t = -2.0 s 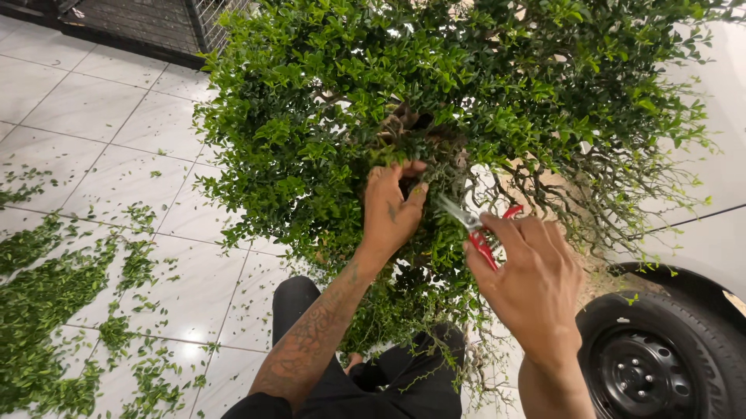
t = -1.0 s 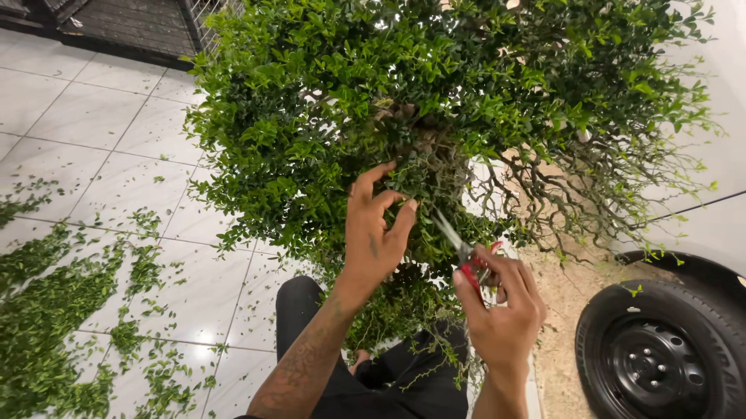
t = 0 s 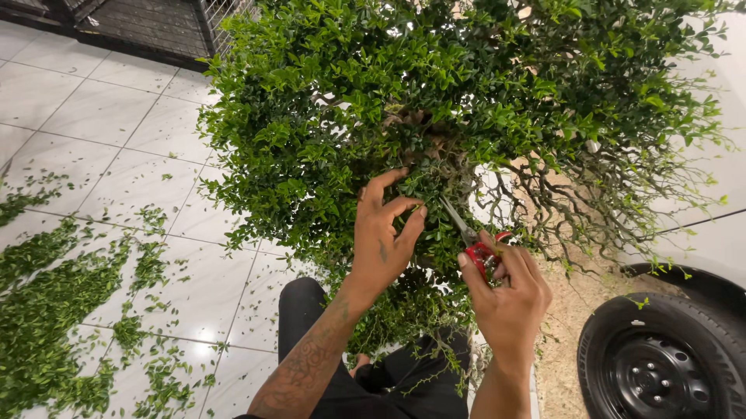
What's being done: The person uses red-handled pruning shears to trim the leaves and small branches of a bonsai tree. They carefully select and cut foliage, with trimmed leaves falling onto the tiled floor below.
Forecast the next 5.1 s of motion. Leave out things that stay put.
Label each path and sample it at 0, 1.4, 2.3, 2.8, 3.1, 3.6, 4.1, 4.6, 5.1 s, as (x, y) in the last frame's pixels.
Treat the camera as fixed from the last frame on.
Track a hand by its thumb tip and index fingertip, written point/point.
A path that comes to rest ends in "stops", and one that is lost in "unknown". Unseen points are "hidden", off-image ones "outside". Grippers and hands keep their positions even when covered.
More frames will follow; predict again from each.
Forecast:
red-handled pruning shears: (472, 240) (482, 231) (488, 237) (481, 233) (527, 255) (496, 272) (473, 248) (476, 238) (471, 245)
left hand: (424, 209)/(428, 206) (422, 218)/(425, 204) (422, 213)/(424, 212) (417, 210)/(421, 210) (426, 215)/(422, 202) (440, 231)/(441, 227) (439, 230)/(435, 229) (438, 226)/(437, 222) (417, 225)/(423, 215)
right hand: (464, 261)/(485, 238) (477, 244)/(498, 221) (482, 255)/(499, 233) (474, 254)/(494, 236) (524, 273)/(547, 251) (489, 292)/(508, 271) (471, 261)/(484, 242) (474, 254)/(485, 234) (470, 259)/(486, 240)

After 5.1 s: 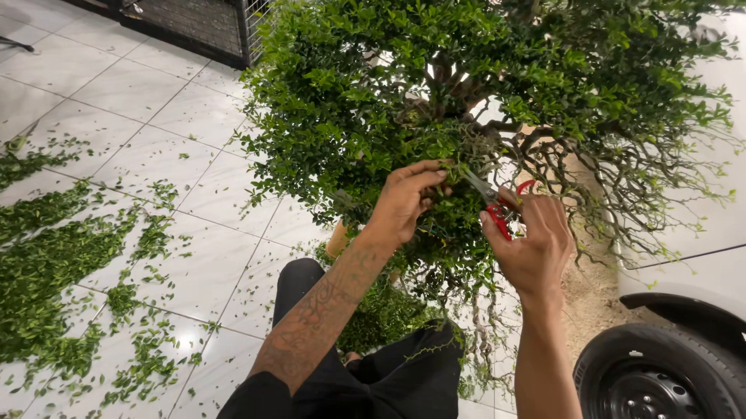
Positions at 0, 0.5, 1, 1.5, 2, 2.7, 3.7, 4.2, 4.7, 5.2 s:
red-handled pruning shears: (492, 199) (489, 198) (484, 198) (483, 197) (488, 202) (499, 206) (491, 213) (488, 205) (497, 217) (494, 216)
left hand: (443, 176)/(447, 170) (439, 176)/(445, 169) (443, 176)/(447, 170) (431, 173)/(444, 169) (444, 180)/(447, 167) (450, 191)/(449, 163) (448, 191)/(444, 157) (449, 193)/(443, 152) (441, 197)/(442, 162) (443, 199)/(442, 162)
right hand: (490, 213)/(507, 194) (485, 216)/(503, 198) (483, 211)/(498, 191) (482, 211)/(497, 190) (485, 215)/(501, 196) (497, 221)/(512, 201) (490, 228)/(505, 207) (491, 222)/(503, 203) (498, 233)/(512, 210) (493, 233)/(506, 210)

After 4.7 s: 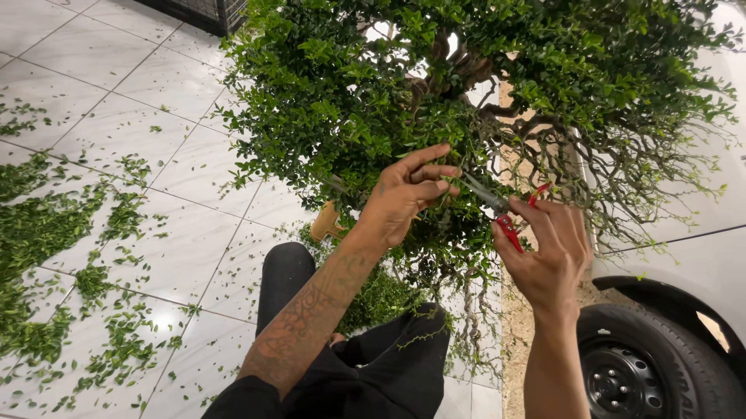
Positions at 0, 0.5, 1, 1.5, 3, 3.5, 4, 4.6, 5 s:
red-handled pruning shears: (500, 207) (497, 206) (489, 207) (518, 212) (521, 228) (521, 222) (548, 240) (533, 237) (534, 240)
left hand: (444, 185)/(445, 148) (446, 188)/(446, 148) (440, 188)/(436, 143) (433, 182)/(432, 163) (480, 193)/(486, 184) (466, 193)/(476, 199) (479, 181)/(496, 167) (493, 183)/(499, 175) (487, 178)/(495, 175)
right hand: (500, 224)/(516, 201) (495, 224)/(510, 201) (490, 223)/(502, 202) (517, 230)/(533, 210) (513, 244)/(541, 225) (525, 231)/(539, 216) (539, 255)/(569, 240) (524, 249)/(547, 229) (523, 254)/(547, 235)

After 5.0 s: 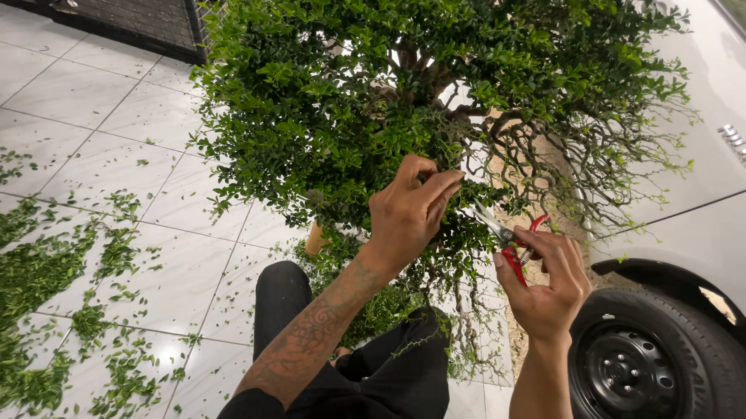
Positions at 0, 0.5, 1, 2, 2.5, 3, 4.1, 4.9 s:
red-handled pruning shears: (506, 236) (493, 229) (484, 223) (476, 203) (468, 197) (471, 200) (464, 189) (463, 183)
left hand: (451, 181)/(459, 177) (450, 182)/(455, 179) (414, 181)/(417, 181) (425, 190)/(427, 197) (426, 190)/(428, 198) (431, 188)/(434, 190) (434, 181)/(440, 177) (438, 182)/(445, 180)
right hand: (497, 252)/(518, 230) (487, 248)/(504, 226) (479, 241)/(495, 220) (470, 221)/(485, 197) (466, 218)/(481, 196) (468, 219)/(484, 199) (460, 204)/(477, 185) (463, 200)/(477, 181)

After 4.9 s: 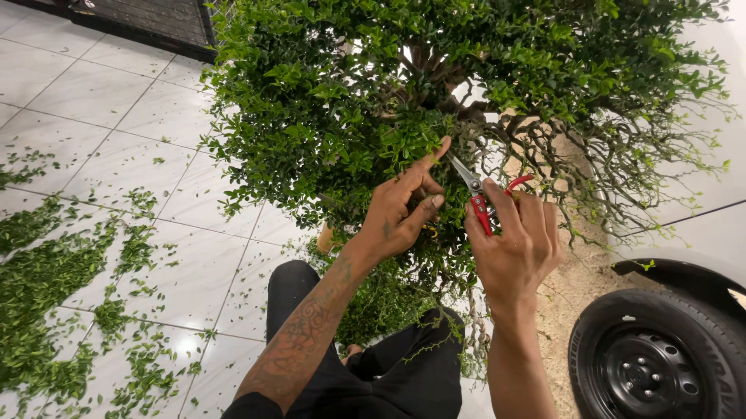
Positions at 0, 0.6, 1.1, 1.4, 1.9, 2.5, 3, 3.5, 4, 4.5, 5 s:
red-handled pruning shears: (476, 186) (474, 201) (489, 202) (481, 194) (469, 185) (479, 186) (477, 180) (492, 184) (484, 188) (484, 193) (489, 195)
left hand: (450, 189)/(457, 186) (451, 181)/(456, 182) (438, 200)/(440, 204) (438, 202)/(438, 205) (435, 204)/(439, 205) (441, 204)/(443, 204) (447, 207)/(450, 207) (445, 206)/(450, 207) (440, 153)/(437, 173) (445, 159)/(441, 174) (442, 163)/(445, 159)
right hand: (476, 203)/(491, 184) (474, 217)/(487, 192) (485, 218)/(501, 201) (475, 205)/(492, 190) (466, 198)/(480, 187) (477, 197)/(492, 182) (479, 191)/(490, 177) (490, 197)/(506, 180) (481, 202)/(497, 187) (481, 210)/(495, 193) (487, 215)/(502, 195)

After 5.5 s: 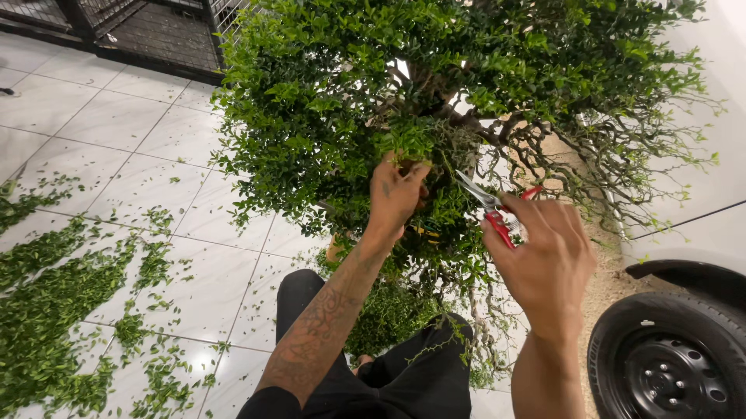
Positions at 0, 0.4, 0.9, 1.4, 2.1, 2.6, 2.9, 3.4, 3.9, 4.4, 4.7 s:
red-handled pruning shears: (492, 204) (461, 206) (470, 201) (487, 216) (470, 196) (462, 181) (462, 180) (467, 188) (465, 183) (463, 182) (466, 189)
left hand: (415, 165)/(417, 162) (415, 136)/(422, 136) (433, 150)/(429, 157) (408, 139)/(395, 135) (409, 154)/(404, 143) (413, 155)/(400, 151) (416, 155)/(406, 150) (414, 156)/(403, 152) (415, 152)/(417, 145) (413, 149)/(414, 143) (420, 153)/(413, 142)
right hand: (486, 219)/(504, 202) (454, 226)/(473, 201) (464, 216)/(487, 200) (482, 238)/(501, 214) (464, 214)/(483, 195) (453, 196)/(473, 177) (451, 195)/(471, 175) (461, 200)/(481, 183) stops

